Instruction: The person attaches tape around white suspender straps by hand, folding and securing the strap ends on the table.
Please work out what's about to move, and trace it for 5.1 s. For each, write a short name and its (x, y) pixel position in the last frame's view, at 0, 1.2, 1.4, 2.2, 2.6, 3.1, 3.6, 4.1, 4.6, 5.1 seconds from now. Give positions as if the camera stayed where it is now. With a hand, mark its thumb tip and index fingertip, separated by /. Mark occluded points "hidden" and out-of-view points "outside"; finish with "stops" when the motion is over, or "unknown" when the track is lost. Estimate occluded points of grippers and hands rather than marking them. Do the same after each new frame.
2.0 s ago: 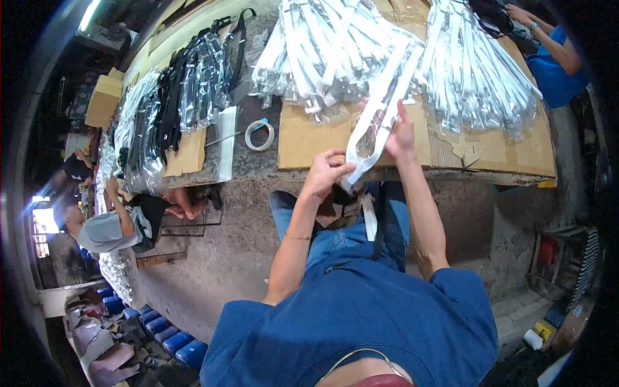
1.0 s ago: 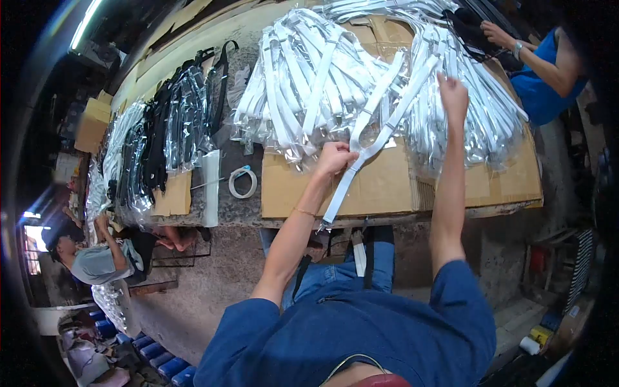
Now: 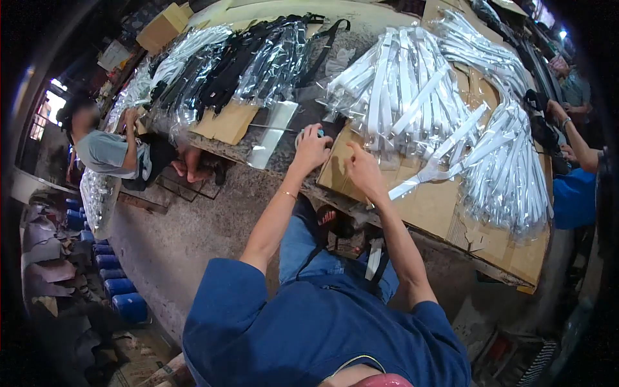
roll of clear tape: (308, 140) (335, 257) (341, 273) (316, 301) (338, 298) (377, 290) (385, 255) (391, 246) (391, 243) (377, 248)
left hand: (327, 148)/(328, 141) (340, 234)/(361, 226) (335, 250)/(368, 233) (327, 291)/(327, 276) (340, 291)/(343, 280) (384, 284)/(387, 276) (393, 251)/(392, 246) (396, 240)/(398, 238) (395, 238)/(398, 237) (376, 241)/(378, 241)
right hand: (350, 159)/(352, 148) (348, 230)/(337, 226) (342, 263)/(335, 264) (312, 293)/(311, 286) (339, 296)/(339, 290) (394, 281)/(396, 275) (402, 249)/(405, 246) (409, 241)/(408, 240) (408, 240)/(408, 237) (408, 236)/(415, 222)

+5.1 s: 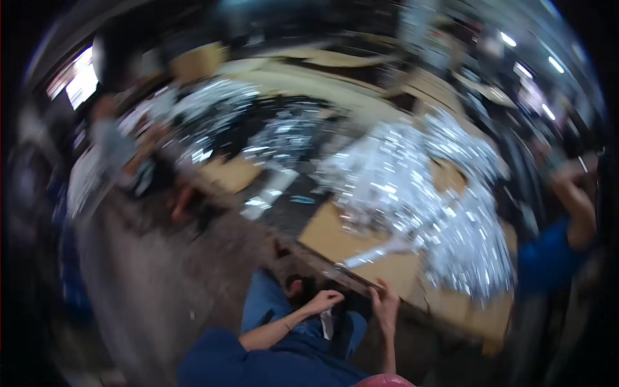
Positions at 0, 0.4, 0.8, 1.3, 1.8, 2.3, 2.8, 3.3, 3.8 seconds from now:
roll of clear tape: (343, 298) (327, 297) (329, 298) (329, 296) (326, 280) (304, 249) (298, 215) (303, 209) (310, 212)
left hand: (341, 298)/(343, 299) (340, 296)/(341, 292) (339, 292)/(340, 290) (341, 293)/(343, 287) (331, 284)/(328, 288) (311, 248)/(305, 252) (315, 220)/(309, 216) (318, 224)/(320, 215) (386, 245)/(386, 232)
right hand: (371, 290)/(378, 279) (346, 293)/(362, 266) (345, 296)/(357, 270) (344, 290)/(357, 268) (338, 279)/(354, 258) (324, 245)/(347, 229) (328, 225)/(351, 217) (362, 227)/(367, 223) (411, 244)/(426, 230)

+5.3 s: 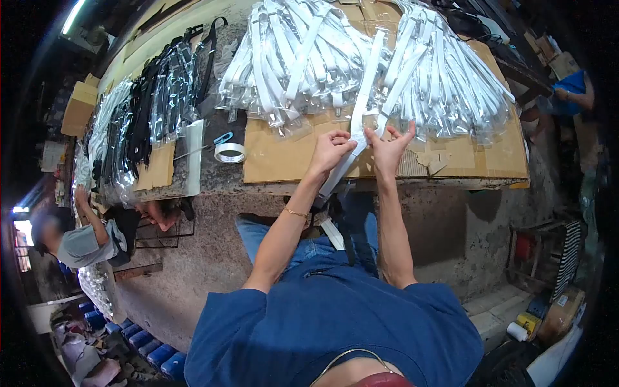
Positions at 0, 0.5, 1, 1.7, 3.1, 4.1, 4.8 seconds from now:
left hand: (356, 144)/(351, 139) (356, 139)/(351, 130) (358, 142)/(363, 131) (354, 145)/(356, 136) (358, 146)/(357, 139) stops
right hand: (368, 129)/(408, 122) (367, 145)/(411, 128) (371, 145)/(413, 129) (374, 145)/(413, 126) (367, 149)/(410, 133) (362, 152)/(363, 147) (363, 151)/(366, 137)

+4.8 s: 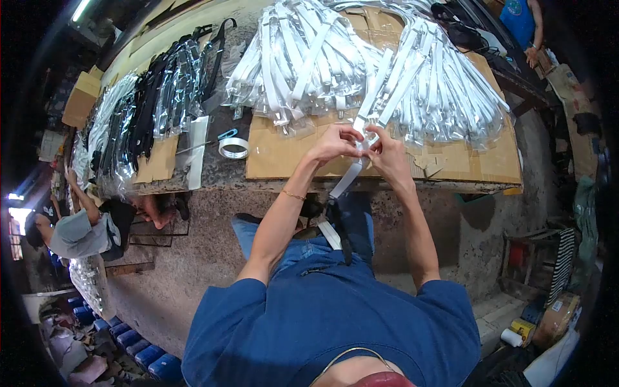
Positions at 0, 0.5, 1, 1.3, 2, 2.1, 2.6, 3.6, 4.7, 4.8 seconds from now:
white Y-shaped suspender: (364, 147) (368, 147) (361, 143) (355, 125) (344, 124) (341, 126) (334, 127) (341, 148) (332, 163) (332, 163)
roll of clear tape: (233, 148) (233, 148) (233, 148) (233, 148) (233, 148) (233, 148) (233, 148) (223, 136) (284, 247) (292, 231)
left hand: (361, 151)/(362, 142) (361, 154)/(362, 142) (356, 150)/(355, 139) (348, 144)/(366, 119) (336, 135)/(335, 132) (335, 134)/(334, 133) (329, 130)/(324, 125) (226, 138)/(224, 137) (281, 209)/(302, 189) (284, 212)/(303, 177)
right hand: (365, 149)/(368, 136) (365, 146)/(389, 127) (358, 143)/(375, 126) (357, 132)/(368, 126) (361, 108)/(336, 104) (359, 108)/(335, 109) (352, 127)/(355, 134) (335, 164)/(335, 159) (292, 215)/(294, 210) (299, 208)/(301, 203)

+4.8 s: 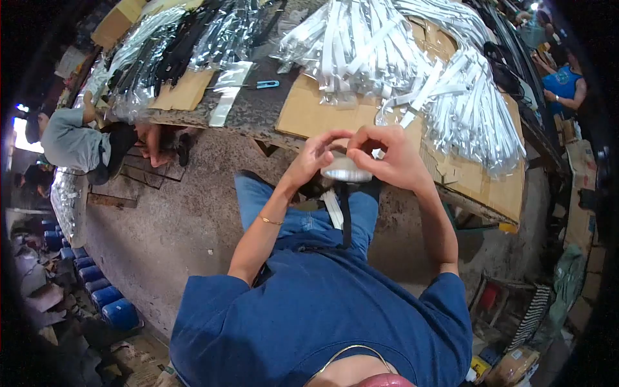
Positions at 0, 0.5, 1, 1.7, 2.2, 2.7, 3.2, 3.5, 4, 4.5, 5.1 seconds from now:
roll of clear tape: (347, 170) (358, 161) (353, 161) (361, 176) (365, 204) (362, 186) (363, 181) (363, 179) (353, 187) (357, 176) (296, 131)
left hand: (334, 156)/(352, 135) (374, 174)/(348, 142) (350, 149)/(345, 119) (364, 186)/(370, 166) (375, 202)/(374, 202) (371, 188)/(371, 186) (370, 181)/(371, 179) (370, 178)/(371, 178) (360, 187)/(362, 185) (360, 189)/(365, 171) (305, 129)/(289, 135)
right hand: (354, 154)/(354, 152) (366, 137)/(369, 135) (365, 134)/(368, 130) (382, 163)/(385, 162) (384, 191)/(385, 193) (380, 177)/(381, 177) (379, 170)/(380, 165) (379, 169)/(380, 165) (385, 167)/(393, 154) (366, 175)/(385, 149) (320, 123)/(334, 110)

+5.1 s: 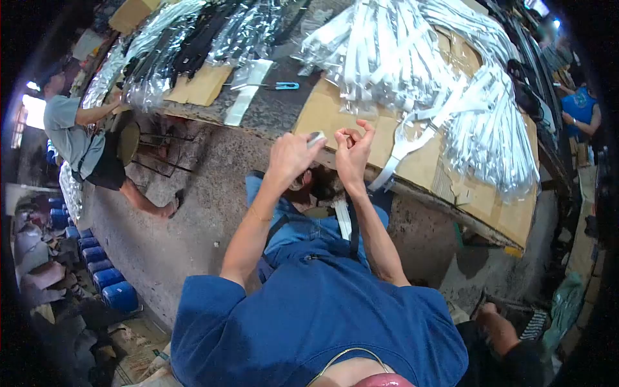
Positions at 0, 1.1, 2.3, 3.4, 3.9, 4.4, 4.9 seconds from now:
roll of clear tape: (313, 141) (292, 103) stops
left hand: (323, 140)/(306, 144) (389, 148)/(385, 137) (402, 146)/(405, 132) (403, 144)/(404, 133) (402, 153)/(406, 132) (401, 154)/(405, 134) (404, 148)/(405, 132)
right hand: (339, 135)/(355, 122) (438, 144)/(436, 141) (415, 140)/(416, 140) (406, 146)/(409, 146) (405, 146)/(410, 141) (412, 144)/(432, 142) (407, 141)/(429, 139)

